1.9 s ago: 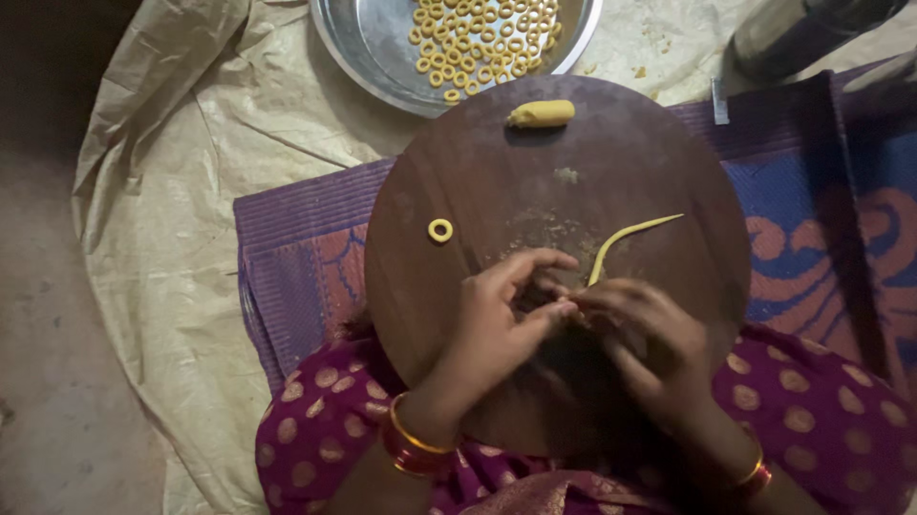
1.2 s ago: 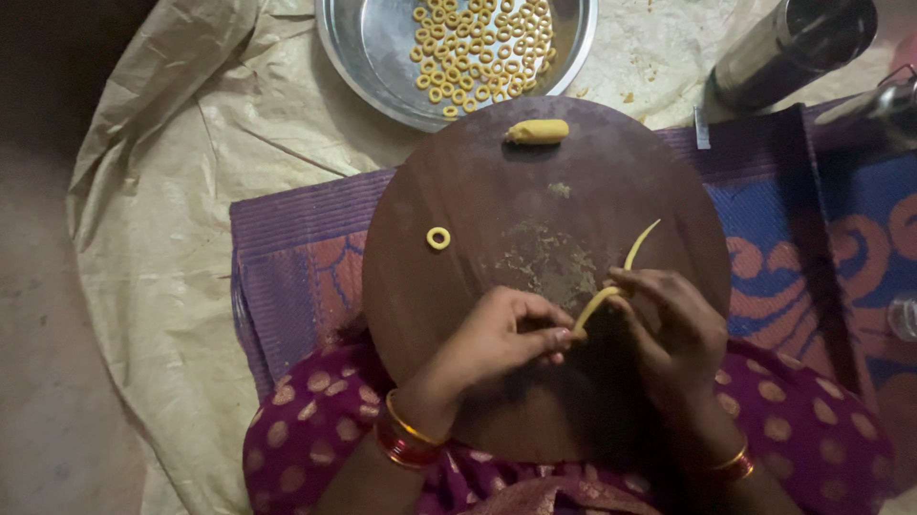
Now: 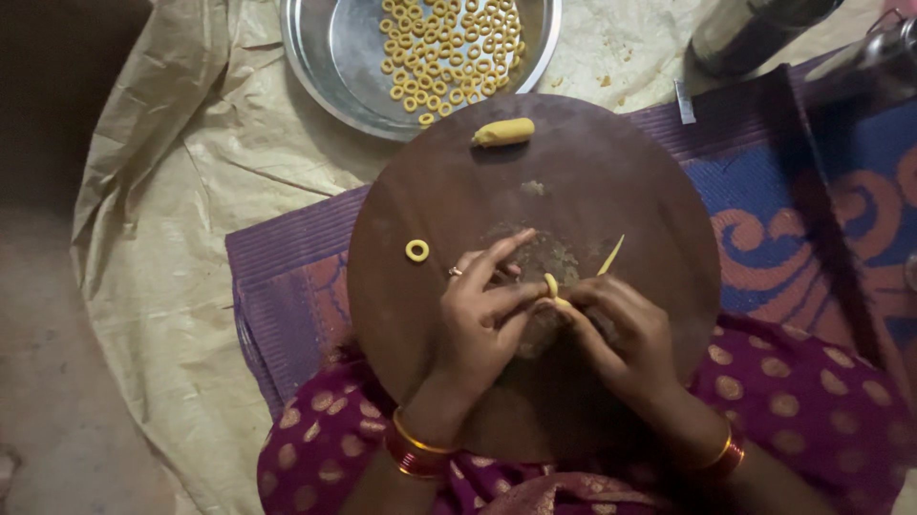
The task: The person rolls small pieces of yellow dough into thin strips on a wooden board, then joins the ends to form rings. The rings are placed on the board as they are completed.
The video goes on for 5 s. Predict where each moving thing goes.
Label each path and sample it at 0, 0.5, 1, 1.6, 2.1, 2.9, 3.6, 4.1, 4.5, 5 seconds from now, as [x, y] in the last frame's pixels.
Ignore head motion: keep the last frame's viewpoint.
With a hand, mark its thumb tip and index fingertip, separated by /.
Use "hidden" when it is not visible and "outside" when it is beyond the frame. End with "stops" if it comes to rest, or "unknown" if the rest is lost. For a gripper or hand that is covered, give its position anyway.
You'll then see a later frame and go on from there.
thin yellow dough strip: [598, 275] [605, 265] [609, 262] [603, 266] [602, 266] [567, 309] [563, 281] [552, 284] [559, 295] [569, 295]
yellow dough ring: hidden [559, 284] [451, 236] [390, 223] [396, 228] [391, 235] stops
left hand: [546, 304]/[549, 281] [545, 288]/[553, 278] [452, 250]/[451, 240] [398, 227]/[390, 226] [387, 221]/[380, 204] [539, 316]/[545, 318] [535, 302]/[542, 284] [529, 294]/[537, 277] [541, 300]/[543, 277] [536, 293]/[544, 278]
right hand: [565, 312]/[568, 297] [588, 304]/[578, 306] [621, 280]/[607, 284] [619, 280]/[603, 285] [598, 290]/[592, 275] [561, 324]/[568, 299] [563, 299]/[566, 273] [558, 302]/[571, 285] [562, 301]/[563, 287] [573, 299]/[562, 286]

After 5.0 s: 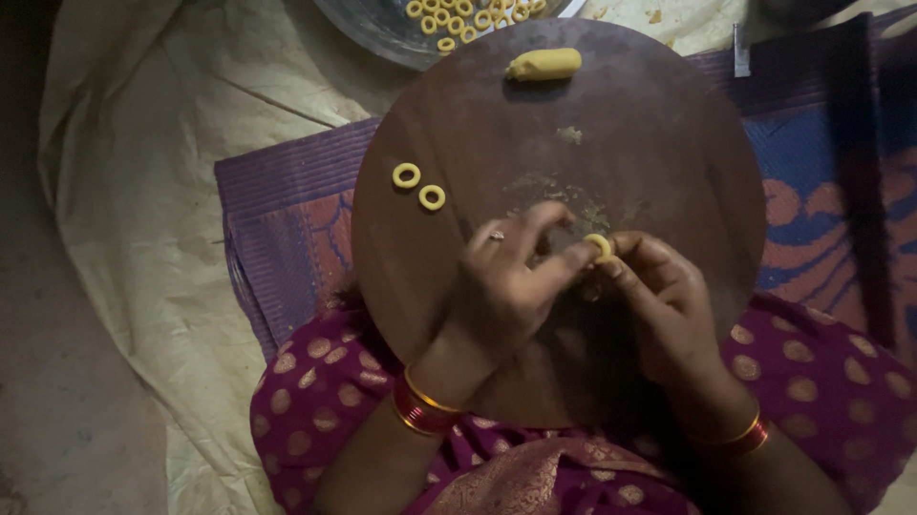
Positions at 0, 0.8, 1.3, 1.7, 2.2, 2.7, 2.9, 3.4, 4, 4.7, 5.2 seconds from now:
thin yellow dough strip: [608, 260] [630, 252] [629, 253] [622, 251] [586, 235] [588, 247] [594, 245] [590, 243] [581, 253] [578, 226] [590, 243]
yellow dough ring: [596, 248] [520, 211] [442, 159] [454, 159] stops
left hand: [573, 256]/[585, 240] [509, 223]/[514, 209] [443, 171]/[438, 156] [446, 168]/[440, 155] [558, 217]/[560, 198] [567, 252]/[580, 231] [567, 247]/[585, 239] [567, 258]/[583, 243] [572, 275]/[576, 260] [563, 242]/[568, 230] [575, 247]/[579, 228]
right hand: [609, 265]/[597, 250] [642, 243]/[623, 250] [642, 243]/[626, 248] [636, 250]/[621, 246] [608, 257]/[593, 238] [605, 253]/[614, 231] [610, 255]/[613, 230] [614, 255]/[620, 235] [625, 251]/[616, 228] [604, 248]/[597, 226] [603, 254]/[612, 232]

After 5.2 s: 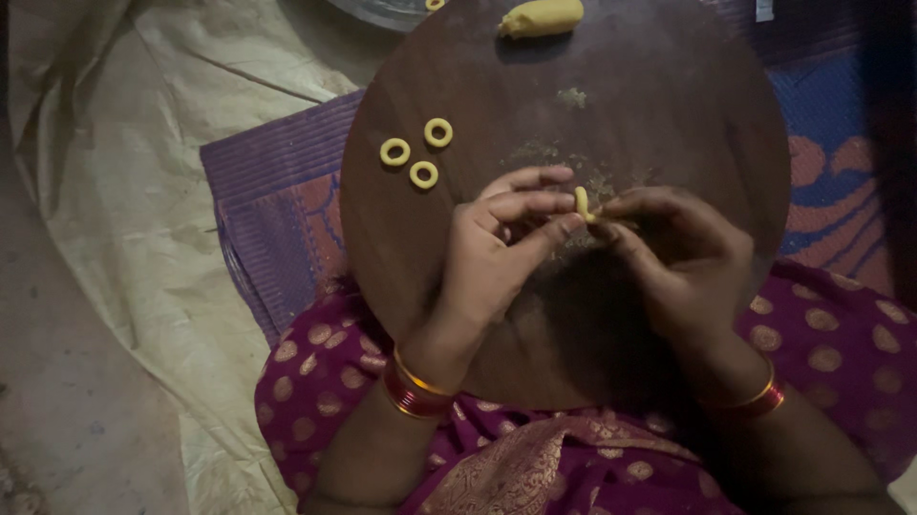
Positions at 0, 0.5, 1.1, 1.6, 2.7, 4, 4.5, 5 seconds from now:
thin yellow dough strip: [589, 216] [613, 215] [640, 219] [640, 216] [609, 213] [588, 227] [594, 237] [600, 233]
yellow dough ring: [582, 202] [598, 207] [580, 206] [364, 139] [401, 118] stops
left hand: [572, 221]/[576, 201] [592, 213]/[583, 198] [577, 228]/[577, 211] [381, 141]/[368, 133] [458, 165]/[469, 136] [580, 255]/[567, 225] [581, 258]/[590, 238] [575, 253]/[588, 244]
right hand: [604, 228]/[613, 204] [619, 217]/[629, 197] [663, 205]/[650, 176] [660, 201]/[656, 171] [647, 205]/[641, 173] [614, 227]/[617, 201] [624, 230]/[628, 218] [622, 231]/[636, 208]

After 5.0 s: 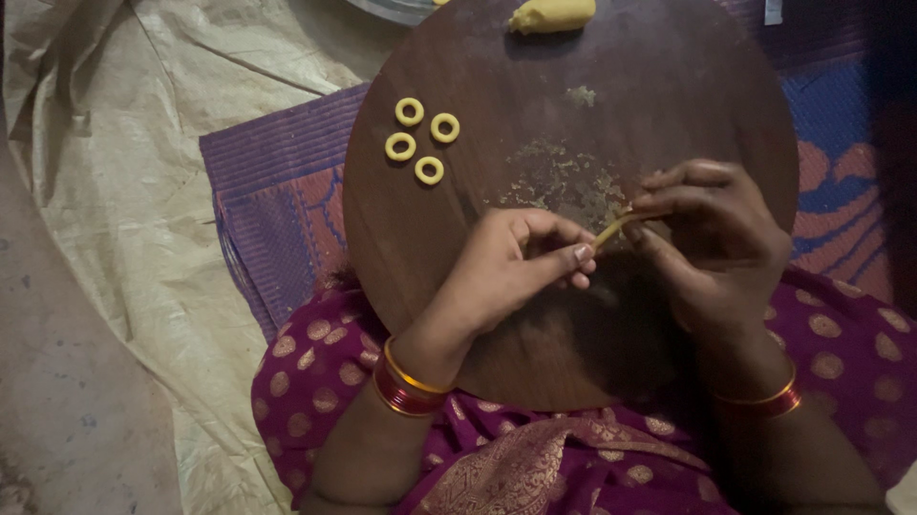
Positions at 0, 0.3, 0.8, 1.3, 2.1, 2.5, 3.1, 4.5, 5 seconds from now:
thin yellow dough strip: [610, 232] [614, 227] [608, 218] [609, 218] [616, 221] [613, 258] [611, 255] [372, 142] [381, 119]
left hand: [584, 251]/[597, 242] [588, 253]/[601, 250] [587, 242]/[591, 225] [595, 240]/[599, 217] [602, 239]/[609, 220] [604, 276]/[604, 259] [589, 265]/[598, 246] [366, 142]/[355, 136] [371, 123]/[358, 97]
right hand: [634, 230]/[650, 207] [637, 222]/[647, 211] [632, 210]/[639, 200] [614, 239]/[614, 234] [622, 243]/[621, 224] [619, 274]/[627, 233] [623, 265]/[624, 243] [656, 212]/[650, 192] [651, 208]/[645, 200]

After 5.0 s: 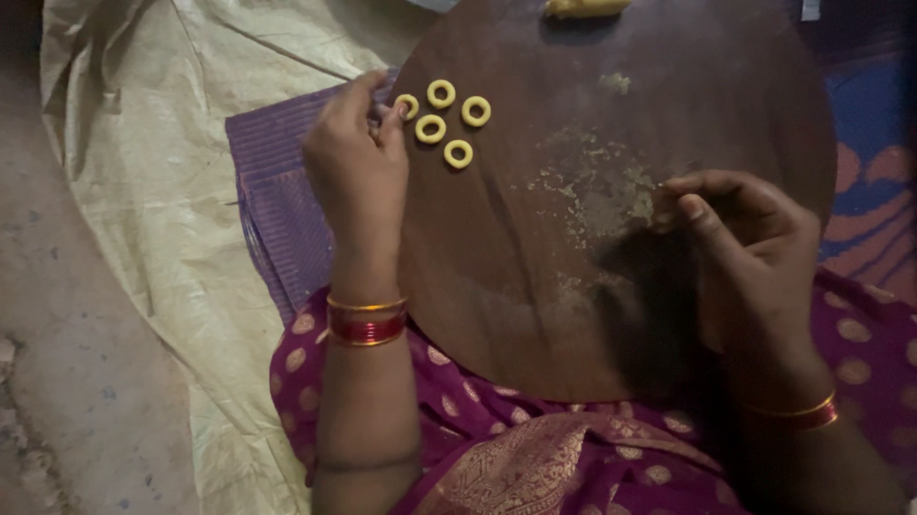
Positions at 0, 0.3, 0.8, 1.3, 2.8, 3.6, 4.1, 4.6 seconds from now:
yellow dough log: [587, 7] [587, 7] outside [660, 181] [612, 217] [593, 190] outside outside
left hand: [395, 110]/[384, 82] [396, 105]/[391, 91] [385, 131]/[375, 119] [487, 152]/[440, 115] [626, 216]/[633, 186] [607, 192]/[589, 139] [483, 112]/[427, 55] [459, 88]/[419, 39]
right hand: [681, 203]/[675, 195] [684, 199]/[679, 185] [588, 2]/outside [663, 200]/[668, 144] [649, 226]/[647, 194] [620, 228]/[627, 171] outside outside

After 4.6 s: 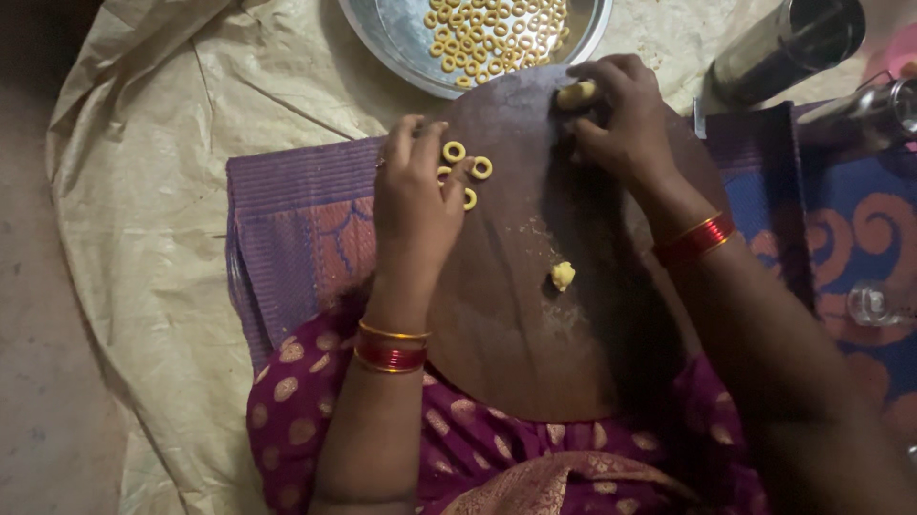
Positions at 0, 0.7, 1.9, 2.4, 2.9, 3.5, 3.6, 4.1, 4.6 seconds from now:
left hand: [466, 163]/[440, 124] [545, 232]/[537, 168] [431, 144]/[423, 137] [397, 152]/[404, 181] [405, 150]/[410, 165] [404, 150]/[413, 173] [404, 152]/[408, 187] [404, 152]/[405, 191] [405, 156]/[411, 185]
right hand: [584, 120]/[582, 65] [580, 301]/[577, 255] [569, 313]/[586, 237] [533, 195]/[557, 120] [529, 295]/[529, 221] [540, 337]/[532, 257] [522, 254]/[527, 173] [539, 371]/[524, 280] [533, 363]/[519, 272]

